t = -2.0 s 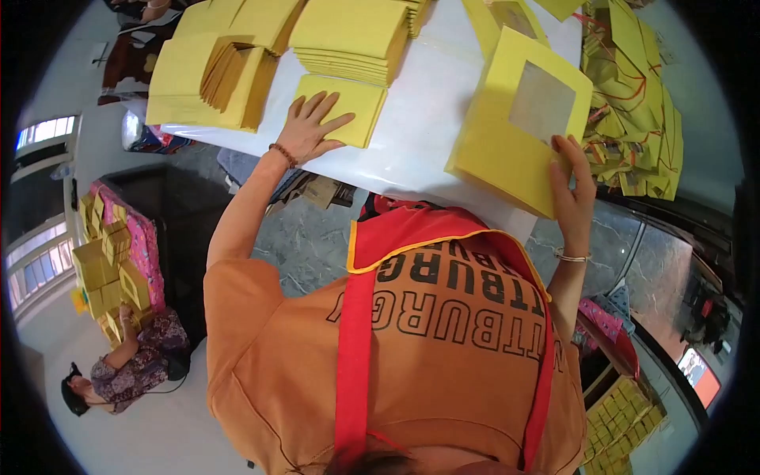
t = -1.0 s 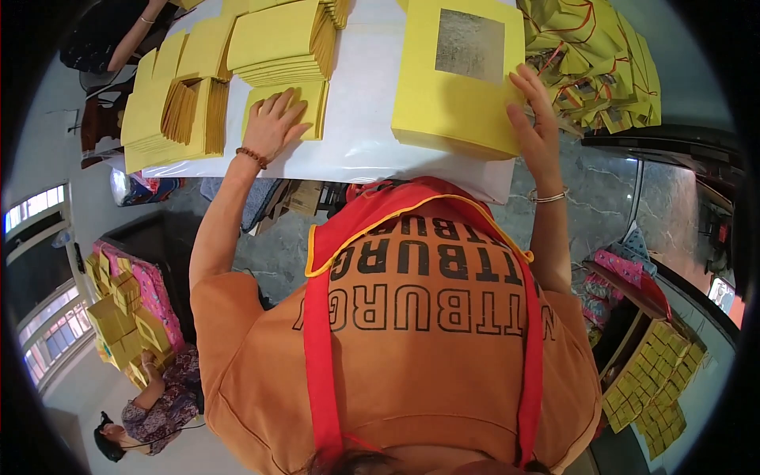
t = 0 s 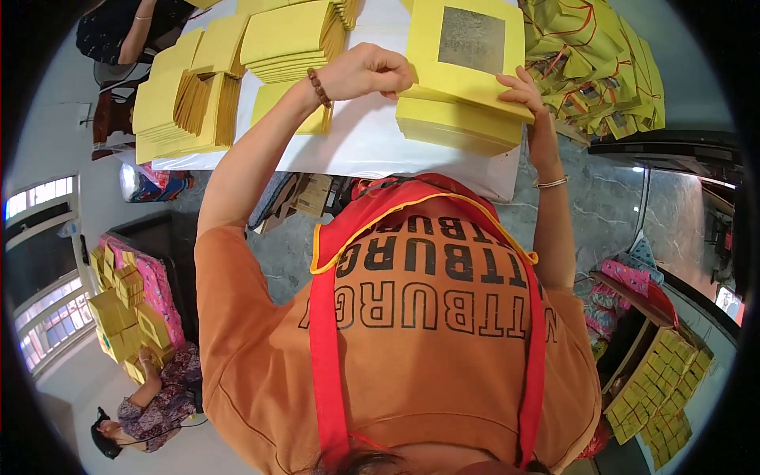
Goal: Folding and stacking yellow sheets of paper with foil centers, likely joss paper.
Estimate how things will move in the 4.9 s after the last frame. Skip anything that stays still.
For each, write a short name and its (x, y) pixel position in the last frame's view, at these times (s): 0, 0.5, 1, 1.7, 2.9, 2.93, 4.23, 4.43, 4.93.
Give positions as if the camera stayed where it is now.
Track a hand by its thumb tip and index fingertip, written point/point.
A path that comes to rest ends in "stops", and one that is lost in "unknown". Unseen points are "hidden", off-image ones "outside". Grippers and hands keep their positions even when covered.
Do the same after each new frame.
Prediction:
left hand: (405, 83)/(404, 90) (407, 75)/(405, 87) (405, 78)/(401, 90) (405, 77)/(407, 88) (468, 86)/(475, 80) (470, 80)/(474, 77) (442, 31)/(446, 41) (433, 30)/(443, 38) (414, 24)/(426, 30)
right hand: (522, 107)/(501, 96) (496, 140)/(500, 81) (514, 138)/(505, 79) (513, 125)/(505, 77) (496, 114)/(522, 82) (489, 115)/(517, 80) (554, 89)/(526, 62) (550, 82)/(519, 60) (550, 87)/(516, 65)

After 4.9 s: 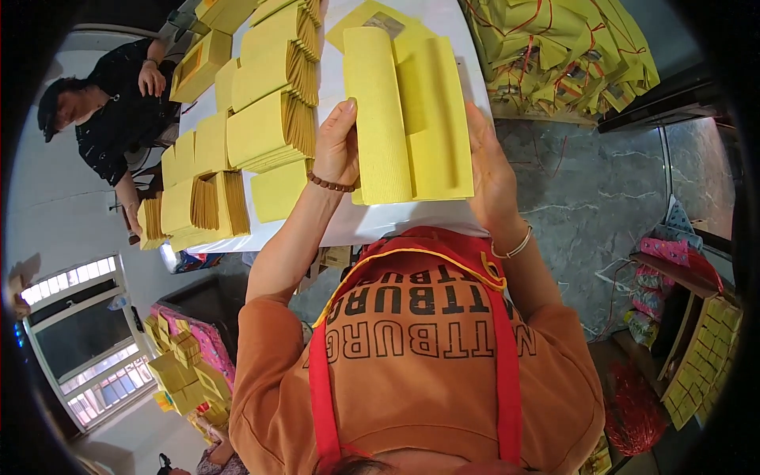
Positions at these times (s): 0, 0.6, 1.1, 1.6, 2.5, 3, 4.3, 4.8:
left hand: (350, 102)/(364, 101) (352, 105)/(368, 102) (357, 109)/(373, 104) (361, 106)/(377, 100) (420, 96)/(406, 85) (410, 103)/(408, 95) (388, 101)/(393, 89) (409, 110)/(403, 87)
right hand: (492, 123)/(460, 104) (496, 122)/(461, 105) (493, 123)/(462, 107) (479, 128)/(459, 106) (416, 160)/(424, 108) (429, 150)/(433, 110) (420, 157)/(421, 117) (420, 156)/(421, 115)

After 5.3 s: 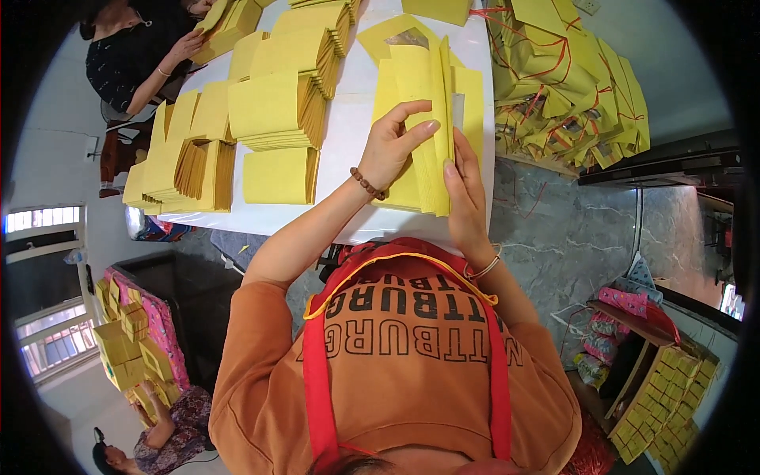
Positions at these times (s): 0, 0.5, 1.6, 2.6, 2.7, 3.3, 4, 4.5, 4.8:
left hand: (432, 125)/(431, 108) (429, 127)/(435, 115) (422, 119)/(424, 107) (423, 128)/(422, 122) (423, 128)/(421, 121) (435, 127)/(429, 112) (424, 125)/(425, 122) (431, 122)/(432, 108) (435, 125)/(431, 111)

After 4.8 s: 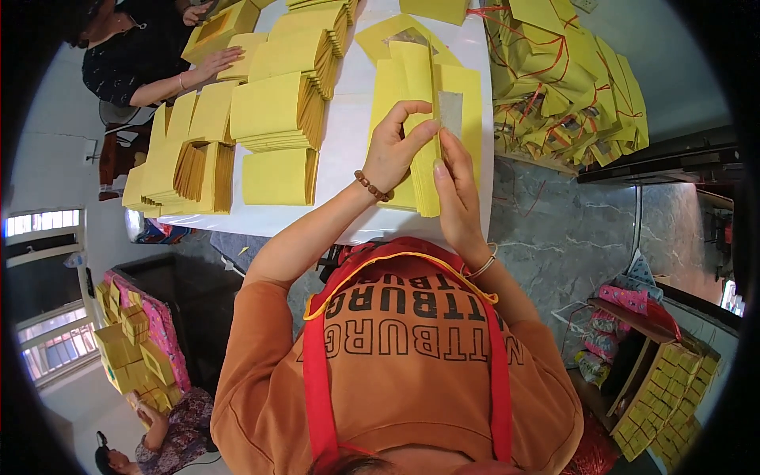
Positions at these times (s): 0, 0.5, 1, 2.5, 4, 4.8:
stack of yellow sheets with foil centers: (427, 137) (429, 136) (427, 136) (427, 137) (415, 148) (415, 148)
bundle of yellow foil-centered sheets: hidden hidden hidden hidden (430, 117) (437, 146)
left hand: (434, 125)/(429, 110) (425, 123)/(425, 118) (435, 123)/(431, 106) (434, 123)/(431, 109) (334, 71)/(330, 52) (389, 158)/(405, 138)
right hand: (439, 167)/(440, 135) (441, 167)/(443, 135) (436, 168)/(441, 134) (438, 167)/(441, 134) (479, 139)/(477, 106) (498, 159)/(488, 131)

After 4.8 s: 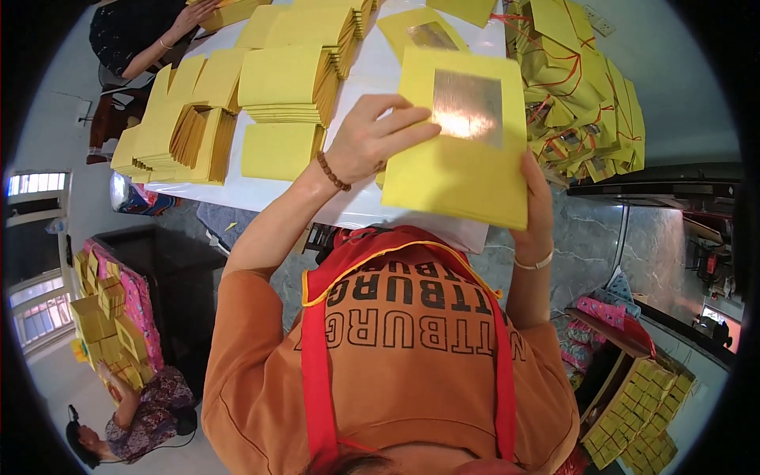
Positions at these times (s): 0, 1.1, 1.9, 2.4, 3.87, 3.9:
bundle of yellow foil-centered sheets: (458, 137) (452, 110) (454, 111) (447, 109) (306, 124) (294, 132)
left hand: (410, 142)/(429, 124) (400, 141)/(380, 97) (440, 150)/(450, 104) (448, 169)/(464, 136) (298, 139)/(312, 109) (277, 146)/(290, 117)
right hand: (515, 158)/(507, 130) (487, 165)/(492, 147) (485, 163)/(489, 147) (457, 158)/(472, 124) (546, 149)/(559, 129) (545, 151)/(558, 132)

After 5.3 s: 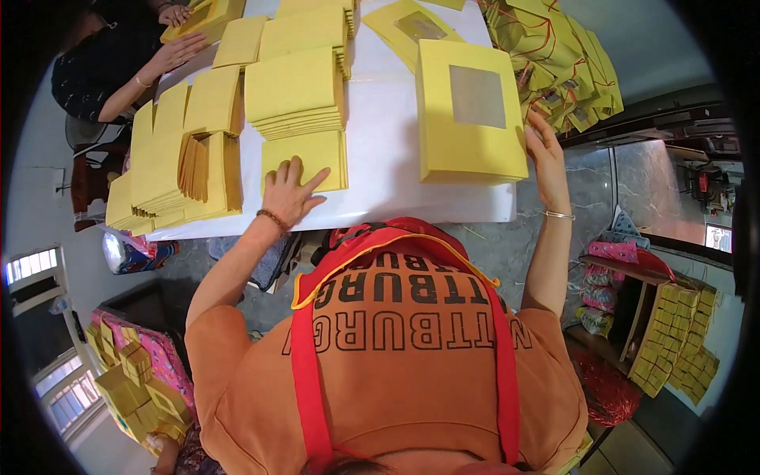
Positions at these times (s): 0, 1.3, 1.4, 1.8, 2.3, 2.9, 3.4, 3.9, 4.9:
stack of yellow sheets with foil centers: (471, 112) (484, 109) stops
bundle of yellow foil-centered sheets: (304, 164) (321, 153) stops
left hand: (320, 197)/(327, 168) (467, 95)/(464, 86) (472, 91)/(470, 85) (478, 97)/(474, 95) (471, 90)/(473, 92) (496, 95)/(488, 96) (483, 96)/(480, 90) (490, 92)/(480, 81) (493, 89)/(478, 74)
right hand: (528, 129)/(528, 113) (478, 160)/(493, 109) (474, 159)/(491, 108) (496, 147)/(504, 105) (520, 100)/(503, 81) (501, 106)/(483, 89) (510, 104)/(486, 88) (496, 109)/(485, 87) (499, 107)/(488, 85)

